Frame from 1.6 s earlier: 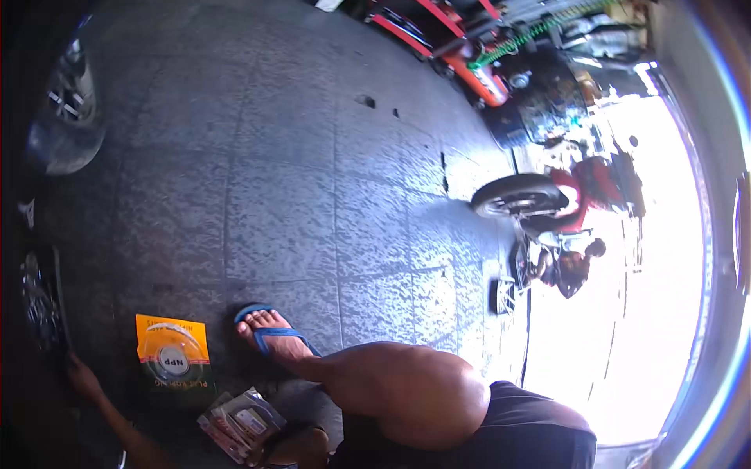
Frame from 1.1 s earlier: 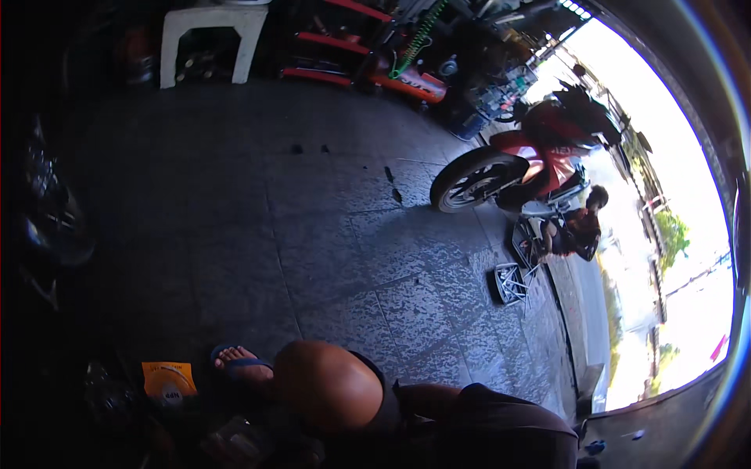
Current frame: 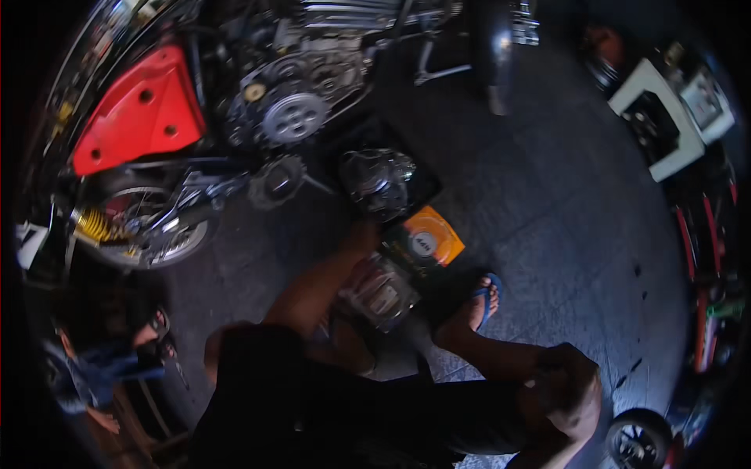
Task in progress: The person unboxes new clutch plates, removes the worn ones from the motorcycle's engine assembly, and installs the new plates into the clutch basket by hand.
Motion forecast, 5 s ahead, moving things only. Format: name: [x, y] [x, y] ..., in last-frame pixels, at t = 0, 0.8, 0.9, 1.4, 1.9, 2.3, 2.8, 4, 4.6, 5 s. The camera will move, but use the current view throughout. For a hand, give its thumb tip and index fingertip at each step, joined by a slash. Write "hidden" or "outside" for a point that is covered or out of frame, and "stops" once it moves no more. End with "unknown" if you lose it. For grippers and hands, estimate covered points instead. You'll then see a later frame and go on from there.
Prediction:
silver engine clutch cover: [377, 179] [377, 177] [375, 176] [382, 179] [377, 167] [379, 160] [487, 180] [516, 235] [512, 217] [512, 217]
yellow and green NPP package: [425, 242] [425, 242] [425, 242] [425, 242] [425, 242] [428, 246] [518, 225] [536, 236] stops
left hand: [380, 234]/[379, 230] [372, 197]/[339, 186] [378, 187]/[336, 173] [379, 172]/[331, 158] [366, 175]/[316, 151] [356, 165]/[309, 142] [459, 185]/[424, 145] [514, 203]/[510, 188] [412, 157]/[411, 142] [418, 154]/[417, 141]
right hand: [530, 373]/[543, 360] [492, 390]/[520, 354] [493, 393]/[517, 359] [478, 392]/[495, 373] [524, 257]/[515, 262] [451, 248]/[446, 254] [531, 252]/[506, 245] [495, 279]/[492, 282] [510, 343]/[510, 342] [598, 319]/[608, 306]

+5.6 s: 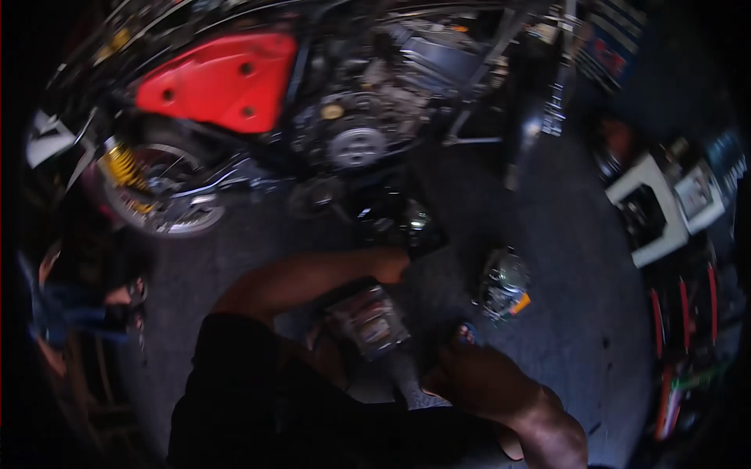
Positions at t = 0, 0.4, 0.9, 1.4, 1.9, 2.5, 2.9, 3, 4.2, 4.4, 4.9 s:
round silver clutch pressure plate: [357, 148] [357, 148] [357, 148] [357, 148] [358, 151] [356, 153] [357, 153] [357, 153] [359, 161] [363, 167] [393, 219]
left hand: [404, 282]/[399, 273] [388, 225]/[383, 225] [353, 189]/[349, 183] [323, 162]/[316, 151] [331, 157]/[323, 146] [326, 150]/[321, 149] [329, 151]/[324, 149] [329, 151]/[324, 149] [332, 165]/[324, 160] [338, 173]/[330, 168] [368, 229]/[367, 215]
right hand: [440, 385]/[446, 363] [413, 336]/[411, 303] [378, 185]/[385, 181] [365, 169]/[368, 169] [365, 165]/[371, 167] [366, 171]/[374, 165] [362, 174]/[370, 166] [362, 174]/[370, 166] [356, 173]/[373, 167] [358, 181]/[378, 173] [387, 226]/[394, 215]

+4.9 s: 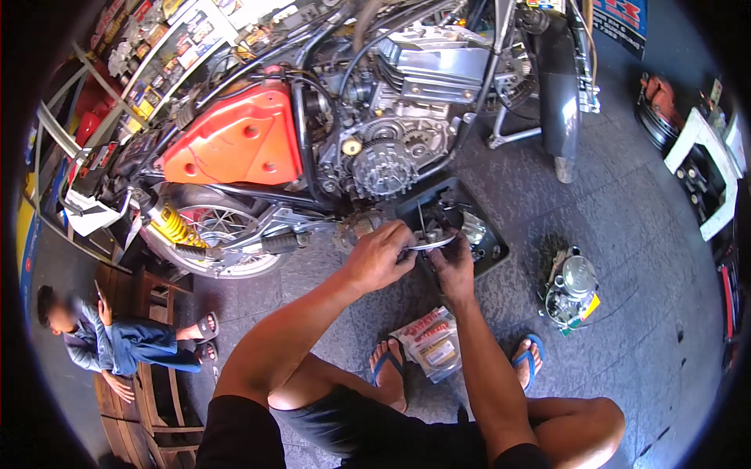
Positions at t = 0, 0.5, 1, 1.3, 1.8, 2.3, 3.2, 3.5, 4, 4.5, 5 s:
round silver clutch pressure plate: [429, 243] [482, 274] [521, 297] [520, 300] stops
tabbed clutch friction ring: hidden hidden hidden hidden [363, 229] [362, 231] [382, 237] [392, 224] [384, 195] [383, 186] [382, 180]
bunch of dark clutch rings: [356, 231] [356, 231] [356, 231] [356, 231] [356, 231] [350, 240] [363, 247] stops
left hand: [409, 255]/[405, 241] [438, 288]/[440, 270] [390, 266]/[388, 241] [334, 218]/[331, 213] [345, 258]/[327, 240] [350, 244]/[344, 235] [358, 241]/[358, 233] [357, 250]/[359, 239] [367, 232]/[347, 191] [367, 223]/[349, 186] [371, 219]/[347, 185]
right hand: [432, 247]/[440, 232] [494, 274]/[490, 266] [525, 306]/[528, 301] [522, 316]/[528, 313] [407, 253]/[413, 242] [377, 234]/[380, 227] [410, 232]/[410, 226] [422, 221]/[421, 213] [413, 192]/[412, 183] [411, 182]/[413, 176] [410, 179]/[414, 176]

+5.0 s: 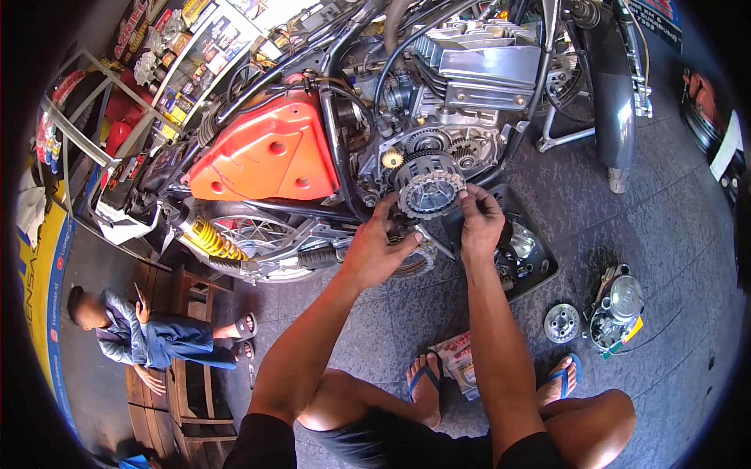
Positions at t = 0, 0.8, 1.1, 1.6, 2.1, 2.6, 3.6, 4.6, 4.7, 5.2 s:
bunch of dark clutch rings: [412, 259] [412, 259] [412, 259] [380, 267] [376, 276] [394, 256] [386, 260] stops
red-lettered Yamaha parts bag: [458, 363] [458, 363] [458, 363] [458, 363] [468, 362] [468, 360] [442, 342] [440, 330] [443, 332] [446, 341]
left hand: [418, 238]/[393, 198] [413, 232]/[389, 189] [416, 228]/[391, 189] [388, 235]/[385, 226] [388, 267]/[393, 244] [397, 245]/[402, 226] [445, 313]/[438, 302] [435, 307]/[422, 280] [434, 310]/[423, 287] [421, 287]/[406, 289]
right hand: [461, 192]/[465, 188] [460, 192]/[462, 182] [458, 200]/[461, 181] [485, 286]/[483, 282] [494, 354]/[496, 336] [493, 349]/[495, 339] [469, 297]/[472, 297] [463, 291]/[462, 288] [462, 295]/[461, 290] [469, 313]/[472, 309]

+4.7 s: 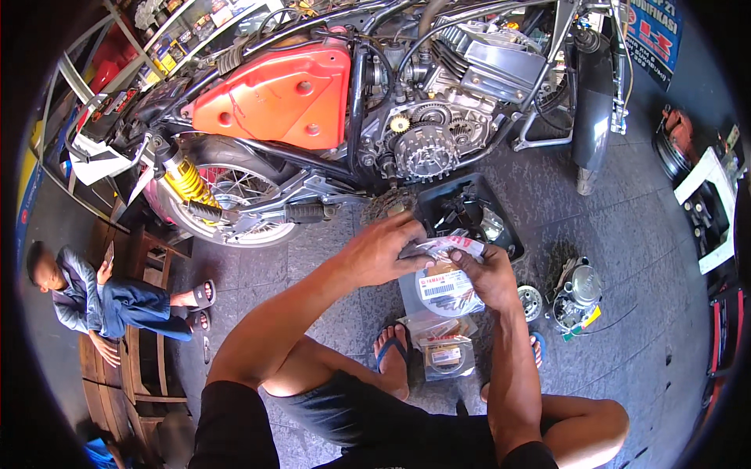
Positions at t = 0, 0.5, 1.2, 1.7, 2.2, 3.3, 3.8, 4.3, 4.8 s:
red-lettered Yamaha parts bag: [445, 278] [444, 289] [441, 294] [438, 293] [438, 296] [437, 323] stops
clear plastic sleeve: hidden hidden hidden hidden hidden [424, 262] [424, 272] [425, 259] [441, 256]
left hand: [428, 264]/[418, 242] [419, 239]/[401, 242] [432, 263]/[434, 248] [428, 237]/[422, 231] [433, 247]/[417, 249] [430, 243]/[429, 254] [428, 243]/[422, 260] [450, 274]/[436, 271] [402, 220]/[402, 228]
right hand: [453, 253]/[449, 251] [457, 272]/[456, 271] [456, 254]/[456, 273] [447, 271]/[448, 277] [457, 264]/[454, 273] [438, 263]/[441, 265] [445, 261]/[446, 252] [453, 273]/[454, 268] [467, 252]/[463, 248]

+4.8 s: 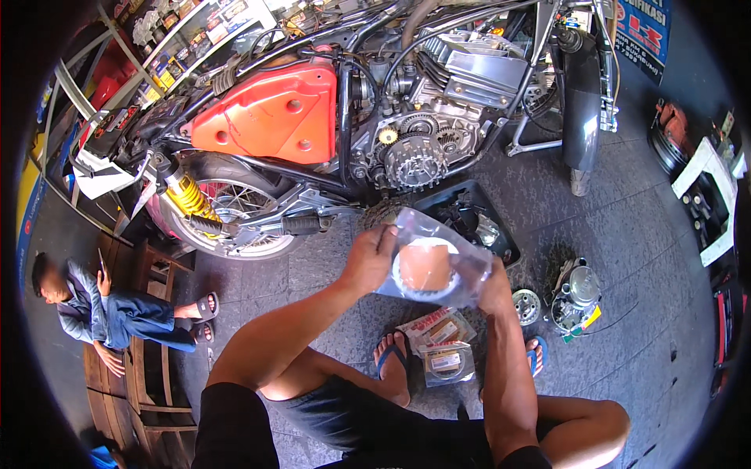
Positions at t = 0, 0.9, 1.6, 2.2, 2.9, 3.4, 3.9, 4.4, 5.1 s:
clear plastic sleeve: [434, 263] [385, 302] stops
shiny steel clutch ring: [425, 269] [431, 273] [432, 267] [445, 251] [421, 223] [418, 182] [422, 175] stops
orange paper square: [424, 266] [427, 271] [428, 262] [373, 268] [361, 303] stops
left hand: [392, 229]/[394, 237] [402, 263]/[400, 274] [410, 259]/[403, 252] [376, 268]/[363, 270] [405, 211]/[412, 216] [390, 172]/[385, 165] [403, 181]/[401, 158] unknown
right hand: [457, 257]/[453, 254] [455, 257]/[449, 262] [456, 253]/[447, 253] [479, 241]/[468, 245] [456, 234]/[464, 224] [442, 190]/[440, 187] [442, 185]/[440, 183] [440, 183]/[439, 182] [436, 181]/[438, 182]

